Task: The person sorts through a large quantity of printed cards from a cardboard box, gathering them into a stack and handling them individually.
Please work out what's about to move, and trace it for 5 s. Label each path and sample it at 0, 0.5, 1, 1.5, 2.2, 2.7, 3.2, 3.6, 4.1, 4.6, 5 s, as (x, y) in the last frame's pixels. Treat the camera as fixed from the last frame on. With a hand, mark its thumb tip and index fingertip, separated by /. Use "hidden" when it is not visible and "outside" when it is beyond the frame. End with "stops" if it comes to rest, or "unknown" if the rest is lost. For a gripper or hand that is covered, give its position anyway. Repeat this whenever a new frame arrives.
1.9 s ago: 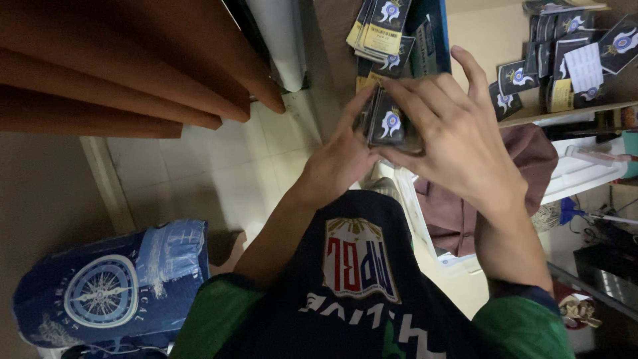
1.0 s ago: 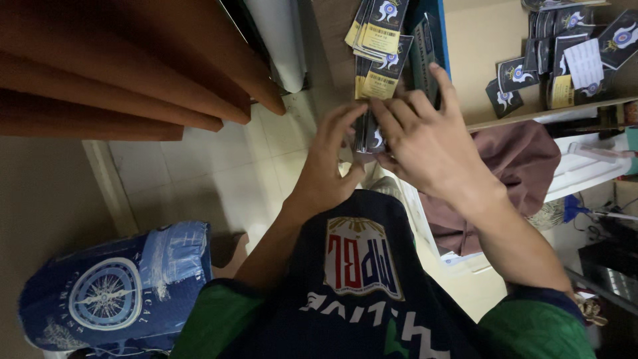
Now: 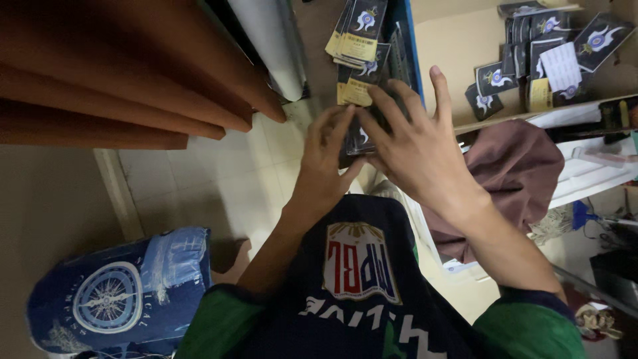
stack of square black cards: (361, 137) (358, 122) (355, 103) stops
stack of black and yellow cards: hidden hidden hidden (436, 13) (414, 50) (408, 45) (433, 38) (419, 42) (394, 48) (397, 43) (413, 55)
left hand: (368, 161)/(353, 108) (374, 128)/(377, 82) (424, 77)/(436, 32) (459, 22)/outside (422, 19)/outside (411, 16)/outside (449, 34)/outside (448, 49)/outside (410, 32)/outside (414, 40)/(420, 12) (433, 60)/(444, 32)
right hand: (373, 158)/(364, 109) (410, 110)/(416, 72) (452, 49)/(457, 32) (454, 65)/(452, 30) (457, 34)/(445, 24) (449, 38)/outside (441, 74)/(430, 49) (432, 80)/(427, 60) (437, 39)/(438, 30) (433, 60)/(425, 49) (442, 92)/(426, 76)

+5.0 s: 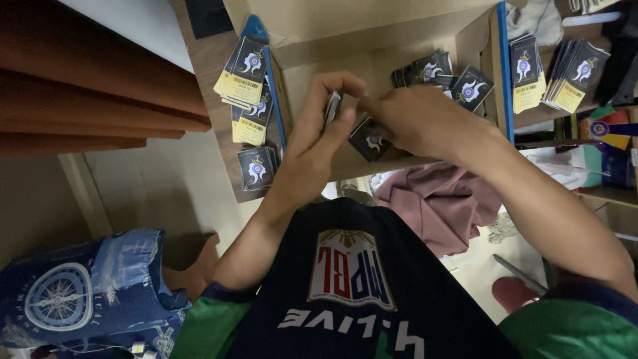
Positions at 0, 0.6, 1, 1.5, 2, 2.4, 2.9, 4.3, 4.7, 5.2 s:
stack of black and yellow cards: (332, 108) (363, 115) (350, 105) (332, 101) (315, 100) (354, 104) (371, 109) (346, 106) (365, 117) (343, 97)
small bunch of square black cards: (424, 72) (405, 82) (409, 70) (363, 98) (336, 95) (318, 93) stops
white printed card: (434, 126) (434, 126) (434, 126) (434, 126) (434, 126) (434, 126) (420, 127) (396, 160) stops
left hand: (350, 113)/(360, 86) (368, 119)/(380, 96) (361, 110)/(367, 89) (347, 97)/(345, 78) (330, 91)/(331, 69) (362, 103)/(369, 83) (379, 113)/(390, 92) (368, 101)/(367, 60) (387, 101)/(392, 62) (361, 95)/(363, 63)
right hand: (382, 129)/(368, 111) (421, 86)/(400, 63) (412, 62)/(410, 41) (351, 88)/(342, 70) (385, 85)/(349, 52) (427, 85)/(410, 68) (407, 99)/(399, 75) (454, 81)/(430, 55) (388, 93)/(373, 70) (388, 132)/(377, 103)

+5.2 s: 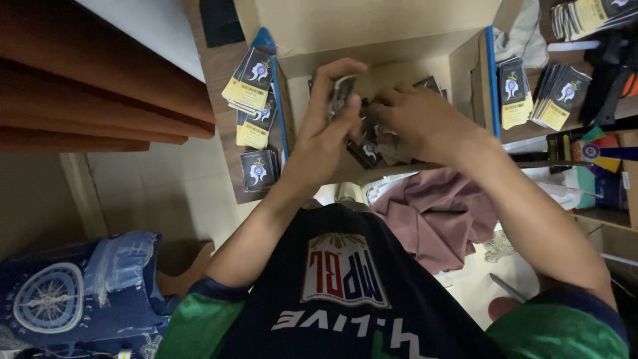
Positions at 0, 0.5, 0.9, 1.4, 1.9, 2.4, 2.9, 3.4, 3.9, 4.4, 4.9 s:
stack of black and yellow cards: (342, 100) (330, 111) (337, 104) (371, 109) (386, 121) (386, 122) (384, 118) (369, 94) (342, 93) (315, 89) (310, 93)
handful of square black cards: hidden hidden hidden hidden hidden hidden hidden (429, 85) (401, 79) (361, 83) (353, 86)
left hand: (359, 98)/(362, 69) (350, 102)/(348, 77) (376, 114)/(363, 81) (376, 121)/(391, 78) (395, 130)/(421, 94) (394, 131)/(414, 101) (395, 124)/(413, 94) (405, 108)/(396, 65) (376, 95)/(365, 62) (342, 90)/(329, 56) (335, 91)/(322, 55)
right hand: (384, 138)/(374, 111) (396, 125)/(389, 107) (404, 93)/(401, 75) (455, 123)/(454, 117) (449, 132)/(424, 94) (441, 159)/(455, 147) (461, 151)/(450, 130) (437, 108)/(432, 94) (414, 95)/(401, 80) (421, 67)/(406, 61) (404, 97)/(408, 86)

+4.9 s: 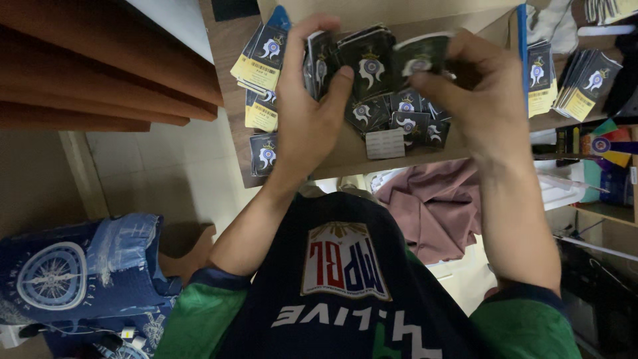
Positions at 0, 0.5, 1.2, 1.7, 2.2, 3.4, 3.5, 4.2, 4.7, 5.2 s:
stack of black and yellow cards: (320, 70) (340, 70) (343, 74) (339, 86) (336, 79) (344, 79) (344, 79) (348, 96) (337, 92) (349, 96)
handful of square black cards: (367, 64) (398, 58) (376, 42) (378, 70) (380, 67) (394, 58) (395, 56) (383, 77) (373, 110) (345, 83)
left hand: (347, 68)/(335, 28) (381, 74)/(363, 32) (385, 62)/(373, 22) (367, 70)/(365, 40) (364, 64)/(362, 31) (369, 65)/(364, 50) (369, 66)/(364, 57) (368, 87)/(353, 40) (353, 78)/(331, 17) (343, 56)/(354, 42)
right hand: (419, 78)/(424, 65) (400, 76)/(393, 42) (394, 68)/(399, 9) (389, 115)/(377, 25) (382, 101)/(361, 26) (389, 93)/(372, 14) (391, 94)/(375, 13) (374, 113)/(361, 37) (378, 137)/(362, 94) (402, 125)/(392, 61)

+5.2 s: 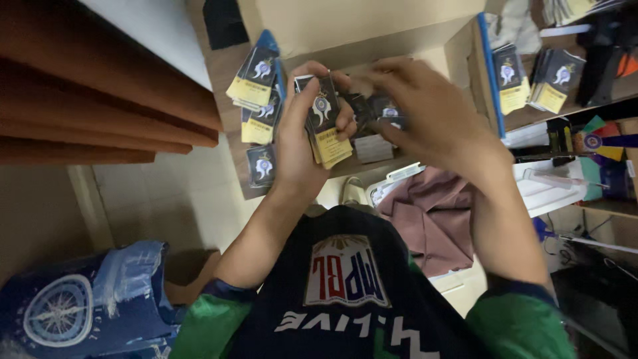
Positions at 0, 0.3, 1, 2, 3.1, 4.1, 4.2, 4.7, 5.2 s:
stack of black and yellow cards: (324, 120) (387, 127) (427, 150) (434, 179) (458, 172) (463, 145) (465, 144) (470, 135) (505, 98)
left hand: (314, 84)/(323, 72) (381, 80)/(405, 55) (439, 117)/(473, 88) (434, 150)/(463, 141) (478, 132)/(508, 130) (499, 106)/(510, 75) (499, 105)/(510, 74) (491, 107)/(505, 77) (505, 103)/(525, 87)
right hand: (379, 142)/(361, 84) (406, 193)/(427, 84) (438, 199)/(503, 100) (424, 217)/(506, 149) (457, 203)/(517, 117) (470, 175)/(511, 92) (470, 173)/(512, 89) (479, 157)/(529, 74) (513, 123)/(580, 23)

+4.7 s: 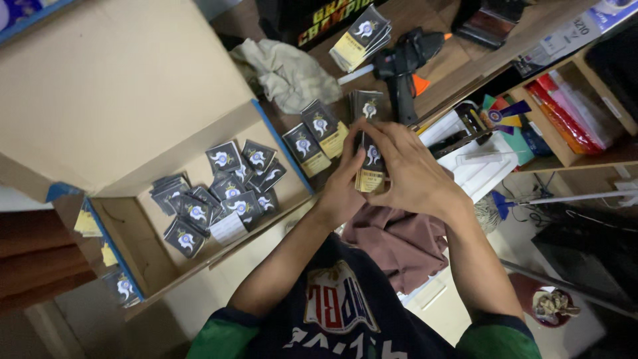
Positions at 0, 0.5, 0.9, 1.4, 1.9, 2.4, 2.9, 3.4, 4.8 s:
stack of black and yellow cards: (372, 162) (382, 123) (374, 109) (383, 95) (392, 80) stops
small bunch of square black cards: (170, 192) (170, 192) (170, 192) (170, 192) (170, 192) (170, 192) (170, 192) (202, 177) (164, 210)
left hand: (360, 150)/(362, 120) (364, 147)/(379, 121) (389, 157)/(366, 111) (395, 150)/(348, 109) (400, 152)/(347, 116) (394, 188)/(338, 138) (215, 214)/(189, 178) (219, 203)/(217, 190) (179, 201)/(172, 167)
right hand: (369, 195)/(366, 122) (380, 157)/(379, 75) (381, 133)/(373, 64) (361, 140)/(332, 77) (359, 129)/(319, 81) (348, 135)/(292, 95) (230, 179)/(234, 167) (231, 177)/(224, 165) (226, 164)/(229, 150)

